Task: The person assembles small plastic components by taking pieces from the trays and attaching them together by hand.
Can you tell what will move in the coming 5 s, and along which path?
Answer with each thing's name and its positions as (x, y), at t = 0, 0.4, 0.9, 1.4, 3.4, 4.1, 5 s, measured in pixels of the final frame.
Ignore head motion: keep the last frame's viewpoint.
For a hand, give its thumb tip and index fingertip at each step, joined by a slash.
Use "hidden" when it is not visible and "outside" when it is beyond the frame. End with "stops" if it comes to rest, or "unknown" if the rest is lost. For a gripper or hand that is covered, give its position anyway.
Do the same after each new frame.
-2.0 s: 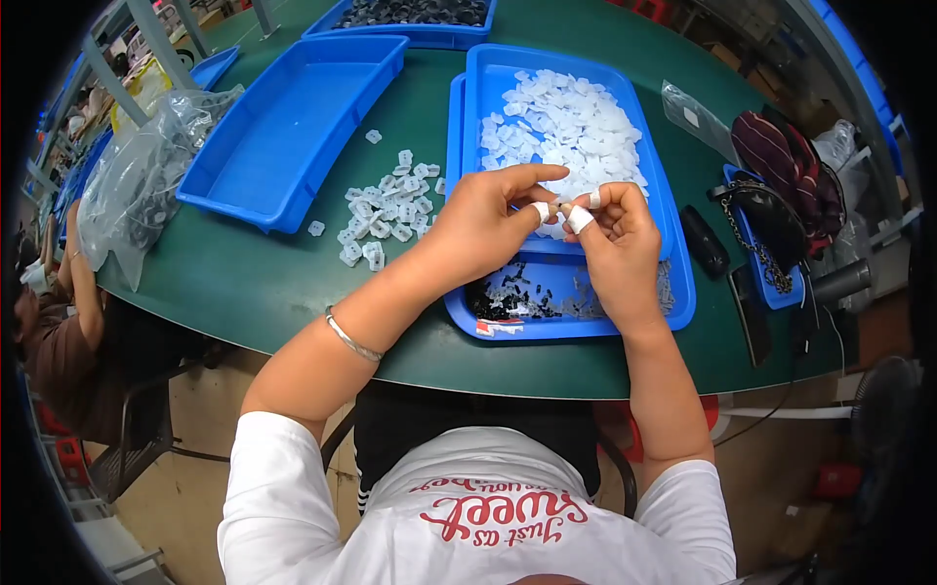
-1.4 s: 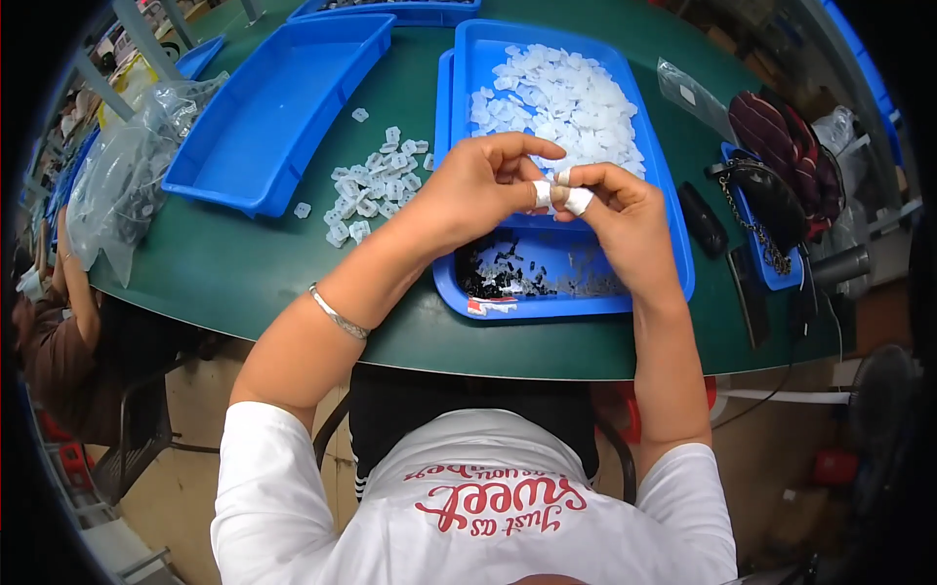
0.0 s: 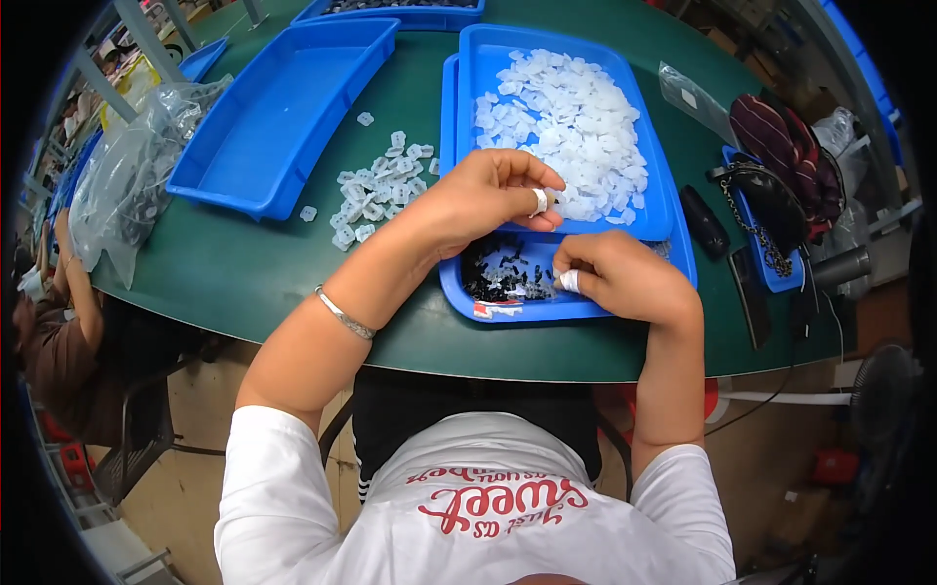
small translucent white plastic piece: hidden hidden hidden hidden hidden (548, 172) (547, 191)
left hand: (546, 200)/(559, 190) (544, 189)/(550, 176) (546, 190)/(549, 174) (545, 183)/(546, 167) (519, 189)/(533, 173) (536, 180)/(557, 163) (532, 194)/(552, 170)
right hand: (577, 280)/(565, 271) (579, 210)/(569, 200) (583, 192)/(576, 180) (574, 191)/(573, 180) (537, 266)/(534, 259) (539, 259)/(537, 255) (570, 195)/(573, 183)

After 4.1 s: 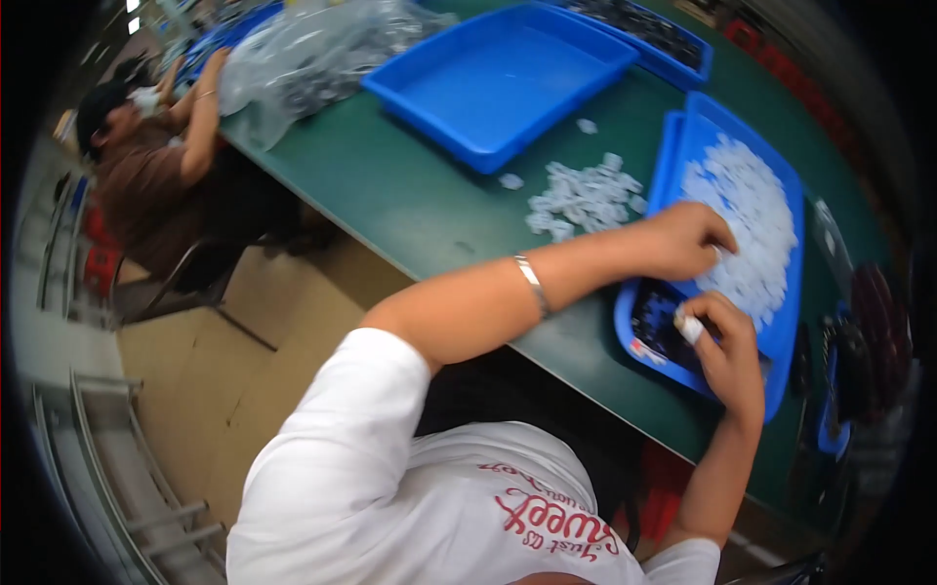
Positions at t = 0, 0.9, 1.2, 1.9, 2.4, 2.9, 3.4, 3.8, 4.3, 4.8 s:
small translucent white plastic piece: (719, 254) (713, 270) (718, 275) (719, 260) (711, 268) (719, 273) stops
left hand: (709, 256)/(727, 250) (703, 266)/(723, 254) (715, 277)/(730, 258) (719, 265)/(723, 254) (703, 272)/(720, 267) (704, 274)/(719, 268) (707, 278)/(726, 265) (704, 275)/(720, 258) (701, 266)/(719, 250) (708, 270)/(719, 263)
right hand: (685, 323)/(685, 320) (728, 282)/(734, 273) (729, 283)/(738, 269) (699, 354)/(696, 343) (703, 338)/(703, 331) (727, 289)/(730, 277) (731, 285)/(736, 272) (721, 290)/(724, 271) stops

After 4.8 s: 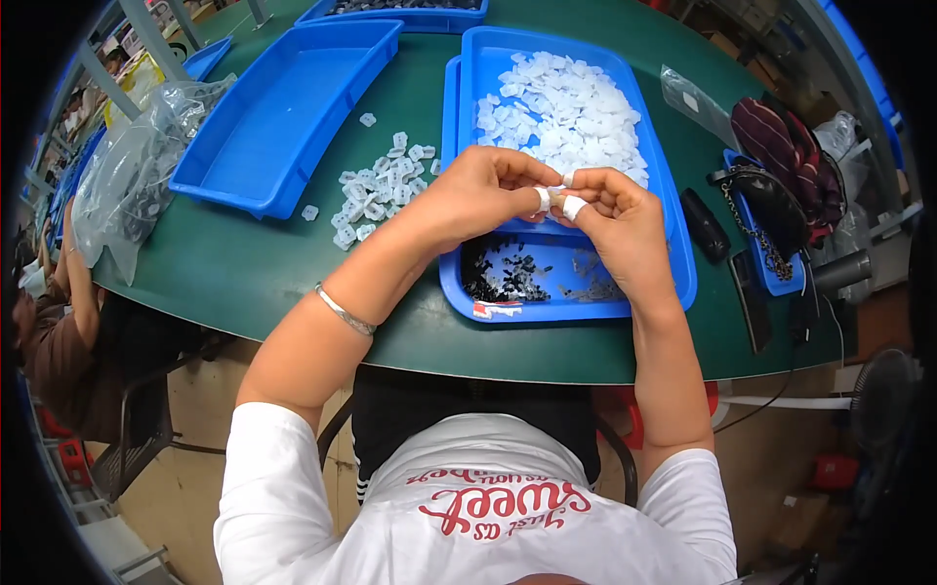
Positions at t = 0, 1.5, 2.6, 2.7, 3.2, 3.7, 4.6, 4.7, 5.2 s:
left hand: (541, 196)/(554, 183) (542, 197)/(551, 181) (538, 200)/(553, 183) (539, 191)/(551, 176) (549, 182)/(558, 165) (558, 192)/(563, 158) (553, 203)/(559, 191) (551, 203)/(559, 192) (547, 195)/(558, 184)
right hand: (567, 203)/(563, 183) (576, 188)/(573, 180) (570, 192)/(570, 184) (570, 192)/(571, 184) (576, 194)/(576, 182) (567, 199)/(567, 189) (591, 285)/(582, 275) (588, 285)/(580, 275) (575, 284)/(563, 276)

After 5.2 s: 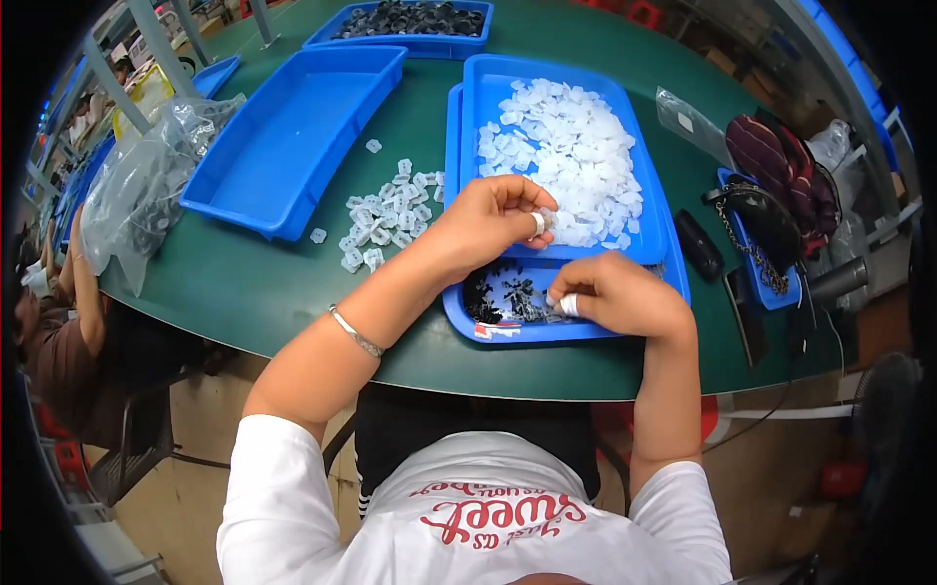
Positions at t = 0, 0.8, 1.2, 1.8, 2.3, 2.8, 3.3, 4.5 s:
left hand: (543, 221)/(554, 210) (543, 220)/(548, 206) (541, 224)/(554, 209) (543, 222)/(553, 208) (544, 217)/(552, 205) (519, 183)/(527, 175) (486, 198)/(492, 178) (542, 223)/(550, 210)
right hand: (571, 306)/(560, 298) (571, 229)/(571, 215) (572, 227)/(574, 214) (566, 222)/(565, 213) (573, 223)/(566, 211) (557, 232)/(552, 220) (522, 299)/(514, 285) (568, 212)/(563, 210)

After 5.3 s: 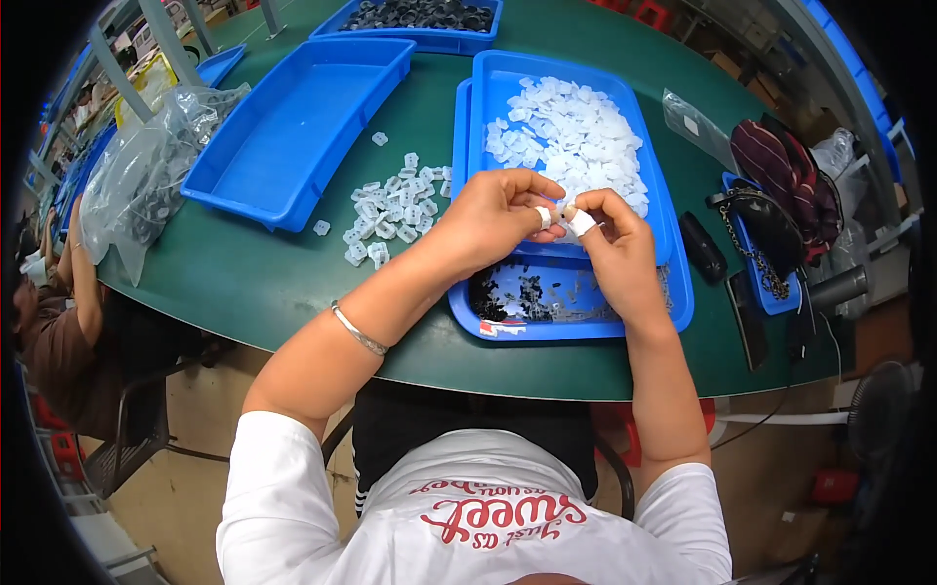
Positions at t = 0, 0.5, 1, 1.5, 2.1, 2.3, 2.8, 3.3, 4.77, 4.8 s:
small translucent white plastic piece: (559, 212) (569, 219) (548, 190) (552, 205) (548, 203) (550, 206) (561, 211) (562, 221) hidden hidden
left hand: (552, 213)/(560, 197) (558, 222)/(568, 199) (552, 194)/(555, 174) (552, 208)/(562, 198) (541, 210)/(555, 199) (546, 212)/(561, 198) (551, 211)/(560, 194) (545, 221)/(559, 201) (497, 159)/(497, 147) (477, 150)/(476, 139)
right hand: (574, 219)/(572, 212) (578, 215)/(579, 209) (573, 282)/(569, 279) (580, 296)/(579, 293) (581, 242)/(574, 232) (588, 226)/(581, 216) (580, 224)/(576, 212) (579, 223)/(580, 207) (552, 255)/(549, 243) (542, 271)/(539, 257)

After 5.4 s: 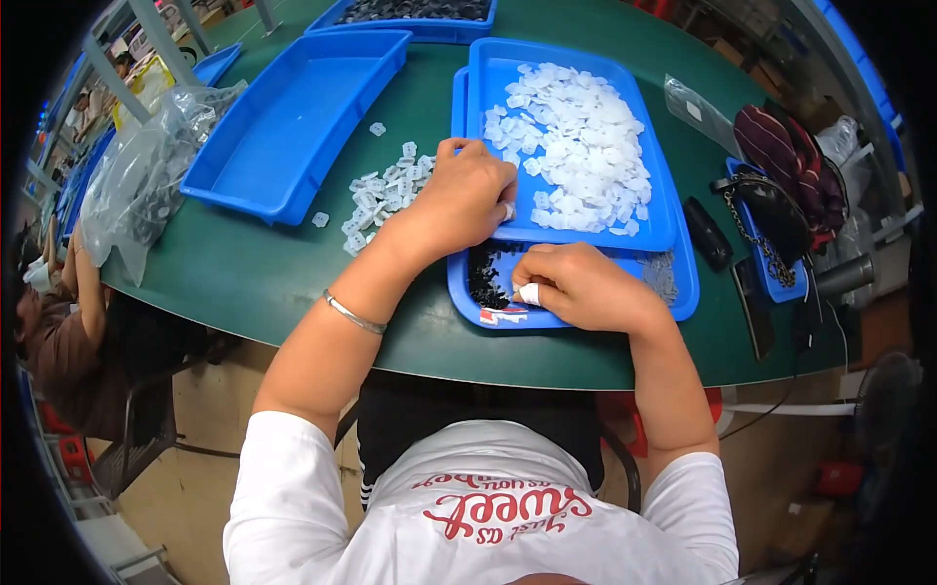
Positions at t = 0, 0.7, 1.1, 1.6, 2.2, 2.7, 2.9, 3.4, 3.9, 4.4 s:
small translucent white plastic piece: (509, 209) (553, 198) (556, 194) (561, 198) (568, 208) (558, 190) (558, 193) stops
left hand: (503, 202)/(507, 195) (543, 185)/(551, 183) (548, 190)/(553, 179) (546, 191)/(558, 181) (560, 203)/(576, 195) (542, 186)/(552, 178) (544, 186)/(552, 177) (550, 192)/(557, 183) (557, 200)/(566, 193) (555, 194)/(555, 185)
right hand: (535, 290)/(527, 286) (574, 212)/(564, 204) (578, 201)/(574, 189) (586, 206)/(580, 190) (591, 190)/(585, 182) (581, 203)/(574, 195) (576, 205)/(570, 193) (580, 205)/(582, 187) (572, 203)/(572, 197) (592, 211)/(577, 195)

